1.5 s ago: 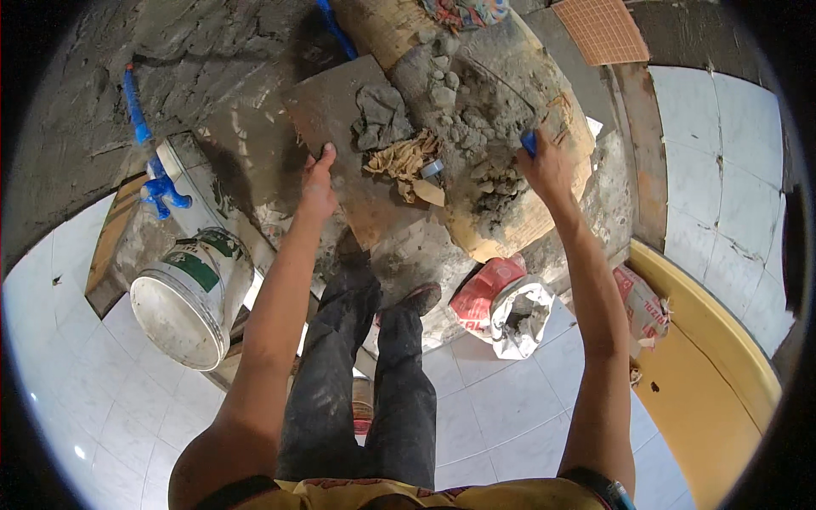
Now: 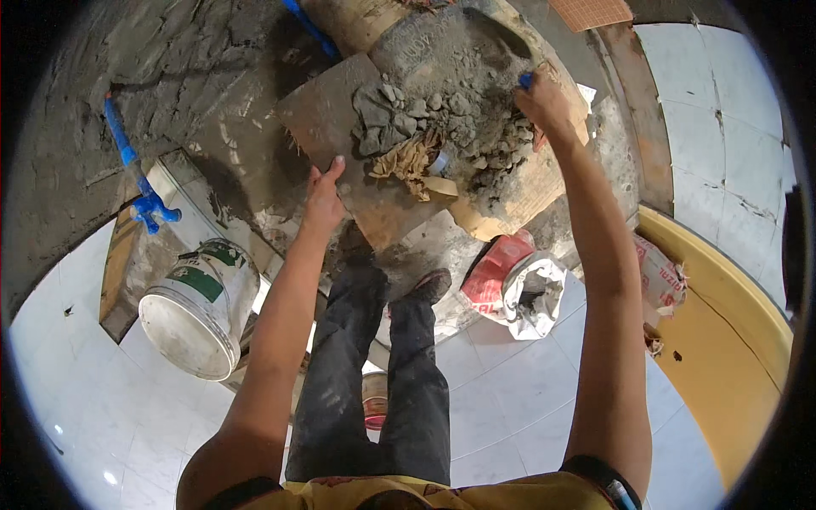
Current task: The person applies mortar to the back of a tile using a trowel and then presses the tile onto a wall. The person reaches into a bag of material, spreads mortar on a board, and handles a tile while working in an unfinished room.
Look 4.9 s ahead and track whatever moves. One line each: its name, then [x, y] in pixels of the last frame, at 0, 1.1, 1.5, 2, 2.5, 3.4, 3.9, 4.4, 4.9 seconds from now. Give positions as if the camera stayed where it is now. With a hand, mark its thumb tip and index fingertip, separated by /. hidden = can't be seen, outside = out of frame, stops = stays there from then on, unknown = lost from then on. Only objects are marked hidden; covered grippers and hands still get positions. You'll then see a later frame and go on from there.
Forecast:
trowel with blue handle: [525, 64] [587, 109] [554, 144] [511, 195] [481, 218] [545, 199] [505, 179] [435, 216] [540, 135]
flat brown board: [363, 150] [367, 152] [363, 150] [377, 164] [373, 167] [383, 163] stops
crumpled brown paper: [408, 163] [404, 159] [402, 157] [417, 171] [418, 170] [354, 159] stops
small blue tape roll: [439, 163] [434, 160] [430, 159] [448, 174] [450, 173] [378, 175] [379, 174] [373, 189] [376, 192]
pile of grey mortar rubble: [465, 127] [465, 128] [464, 129] [460, 129] [456, 127] [436, 123] [437, 129] [415, 128] [411, 122]
left hand: [340, 159]/[322, 162] [341, 156]/[322, 156] [335, 156]/[323, 150] [353, 174]/[337, 167] [354, 173]/[338, 166] [339, 174]/[352, 165] [339, 173]/[349, 161] [332, 172]/[351, 161] [331, 171]/[353, 161]
right hand: [519, 90]/[530, 79] [564, 132]/[575, 128] [544, 171]/[558, 169] [479, 203]/[483, 214] [447, 221]/[446, 233] [515, 211]/[528, 215] [470, 193]/[485, 189] [399, 236]/[418, 239] [524, 151]/[533, 156]

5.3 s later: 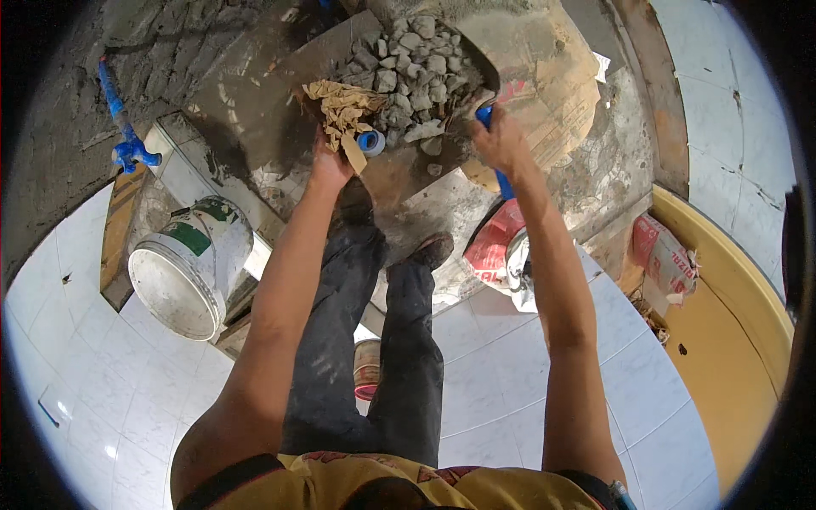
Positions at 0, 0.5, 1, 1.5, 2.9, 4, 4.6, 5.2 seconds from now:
trowel with blue handle: [488, 97] [480, 114] [445, 78] [479, 169] [533, 194] [534, 311] [538, 307] [515, 285]
flat brown board: [376, 110] [372, 111] [374, 112] [372, 112] [472, 117] [543, 260] [556, 260] [551, 270]
crumpled brown paper: [343, 110] [340, 110] [343, 113] [338, 115] [402, 86] [513, 239] [527, 240] [520, 278]
small blue tape roll: [370, 143] [367, 154] [369, 153] [367, 155] [396, 134] [468, 245] [475, 239] hidden
pile of grey mortar rubble: [414, 76] [400, 85] [390, 79] [406, 89] [479, 78] [538, 243] [548, 239] [534, 262]
left hand: [322, 121]/[343, 111] [326, 119]/[345, 112] [328, 120]/[345, 112] [325, 127]/[340, 120] [386, 92]/[402, 89] [510, 239]/[510, 235] [519, 237]/[520, 234] [522, 261]/[522, 250]
right hand: [473, 118]/[489, 114] [476, 149]/[494, 137] [444, 109]/[460, 92] [451, 192]/[462, 198] [505, 215]/[521, 219] [519, 319]/[520, 320] [522, 317]/[523, 315] [506, 293]/[502, 293]

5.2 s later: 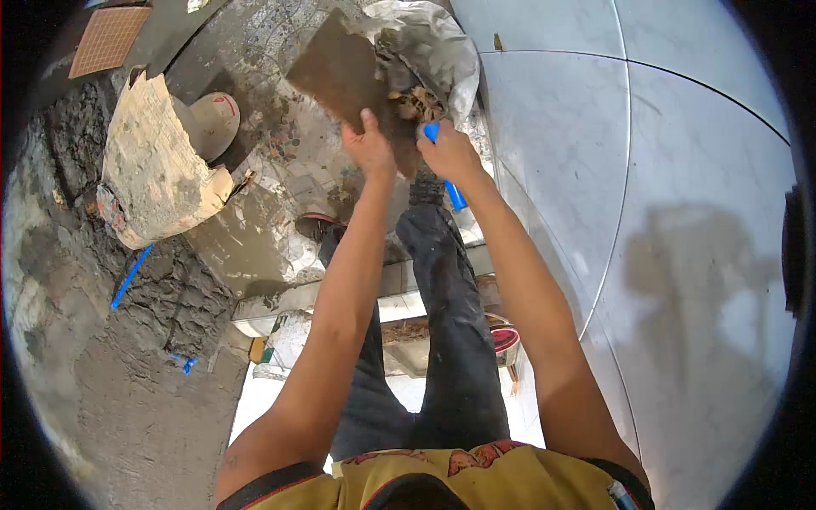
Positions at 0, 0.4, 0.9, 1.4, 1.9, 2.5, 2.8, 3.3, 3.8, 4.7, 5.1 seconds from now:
trowel with blue handle: [433, 112] [464, 123] [420, 111] [464, 93] [457, 113] [465, 171] [459, 182] [475, 196] [457, 76] [470, 31] [478, 50]
flat brown board: [351, 83] [364, 75] [361, 95] [302, 147] [311, 167] [318, 161] [306, 156] stops
red and white sack: [427, 57] [427, 57] [427, 57] [427, 57] [427, 57] [427, 57] [427, 57] [433, 84] [401, 72] [366, 87] [382, 70]
crumpled brown paper: [416, 105] [418, 74] [418, 74] [418, 74] [418, 74] [418, 74] [418, 74] [418, 74] [418, 74] hidden hidden
small blue tape roll: hidden hidden hidden [455, 186] [455, 186] hidden hidden hidden [440, 98] hidden hidden
pile of grey mortar rubble: [405, 70] [436, 90] [436, 90] [436, 90] [436, 90] [436, 90] [436, 90] [436, 90] hidden hidden hidden
left hand: [366, 108]/[358, 100] [372, 94]/[363, 81] [358, 94]/[353, 75] [287, 146]/[276, 134] [300, 163]/[289, 156] [301, 175]/[291, 172] [374, 24]/[368, 16] [449, 1]/outside [398, 69]/[383, 43] [310, 95]/[315, 101] [329, 78]/[333, 84]
right hand: [427, 138]/[445, 134] [456, 153]/[476, 143] [404, 133]/[410, 152] [450, 110]/[467, 113] [446, 132]/[464, 128] [459, 189]/[470, 184] [455, 201]/[465, 193] [460, 210]/[468, 204] [447, 101]/[460, 97] [451, 65]/[462, 59] [482, 87]/[505, 80]

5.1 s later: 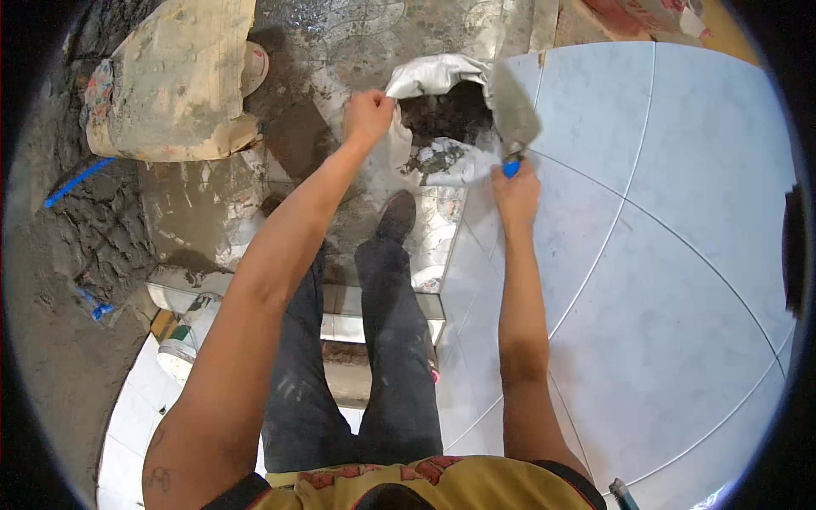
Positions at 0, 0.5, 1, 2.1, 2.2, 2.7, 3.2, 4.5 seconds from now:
trowel with blue handle: [515, 140] [472, 88] [430, 251] [181, 23] [173, 14] [170, 3] [161, 48] [210, 52]
flat brown board: [306, 143] [306, 143] [313, 171] [184, 202] [181, 194] [173, 197] [170, 196] [174, 188]
red and white sack: [440, 117] [432, 106] [343, 126] stops
left hand: [391, 98]/[387, 103] [400, 137]/[390, 132] [311, 192]/[293, 192] [198, 214]/[201, 210] [195, 204]/[197, 200] [190, 209]/[197, 212] [178, 203]/[184, 199] [180, 205]/[195, 193]
right hand: [504, 168]/[521, 170] [458, 99]/[465, 113] [413, 268]/[422, 261] [192, 45]/[203, 26] [184, 29]/[192, 12] [178, 22]/[193, 6] [176, 54]/[180, 37] [218, 72]/[230, 54]

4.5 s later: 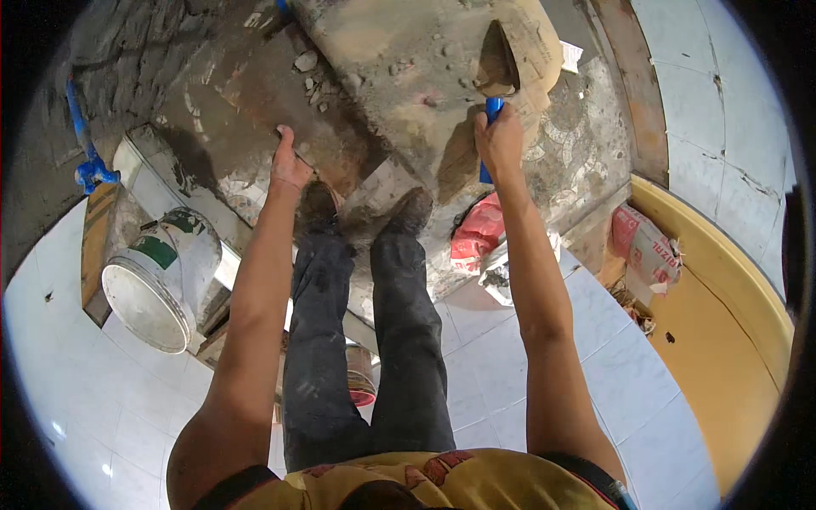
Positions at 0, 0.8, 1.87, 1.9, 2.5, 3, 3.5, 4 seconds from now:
trowel with blue handle: [496, 89] [508, 68] [417, 123] [415, 132] [397, 112] [444, 111] [418, 205] [480, 21]
flat brown board: [312, 115] [336, 113] [343, 114] [343, 115] [340, 118] [329, 120] [330, 137] [316, 124]
left hand: [285, 126]/[302, 125] [304, 128]/[318, 124] [306, 127]/[321, 123] [306, 127]/[321, 123] [310, 126]/[325, 122] [302, 134]/[316, 134] [303, 150]/[315, 149] [287, 134]/[301, 134]
right hand: [484, 114]/[501, 115] [488, 92]/[505, 92] [421, 158]/[437, 150] [417, 171]/[433, 163] [377, 151]/[397, 141] [424, 158]/[440, 147] [404, 236]/[419, 232] [462, 43]/[478, 49]

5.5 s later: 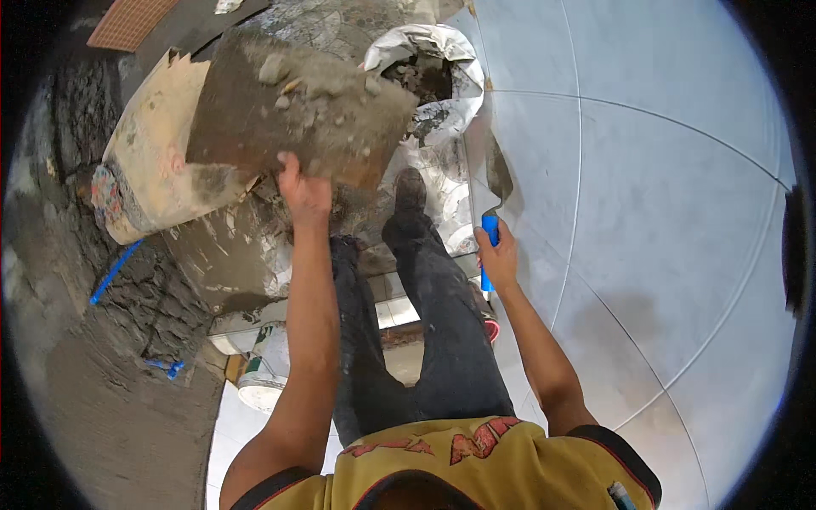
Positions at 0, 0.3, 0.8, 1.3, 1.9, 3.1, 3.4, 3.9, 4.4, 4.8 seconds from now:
trowel with blue handle: [495, 204] [492, 187] [425, 124] [430, 94] [426, 111] [288, 198] [263, 193] [241, 194] [267, 213] hidden
flat brown board: [300, 112] [365, 73] [385, 67] [391, 65] [380, 50] [255, 308] [234, 311] [218, 296] [214, 313] [211, 327]
left hand: [286, 153]/[300, 141] [369, 103]/[362, 101] [392, 93]/[386, 86] [398, 99]/[395, 92] [394, 93]/[389, 83] [251, 318]/[261, 311] [232, 312]/[235, 311] [208, 307]/[207, 306] [210, 312]/[209, 310] [205, 323]/[196, 333]
right hand: [478, 231]/[484, 226] [479, 213]/[484, 213] [417, 135]/[425, 138] [424, 97]/[423, 112] [434, 129]/[427, 151] [302, 210]/[306, 191] [275, 200]/[277, 185] [255, 197]/[249, 184] [276, 207]/[266, 195] [224, 263]/[212, 257]

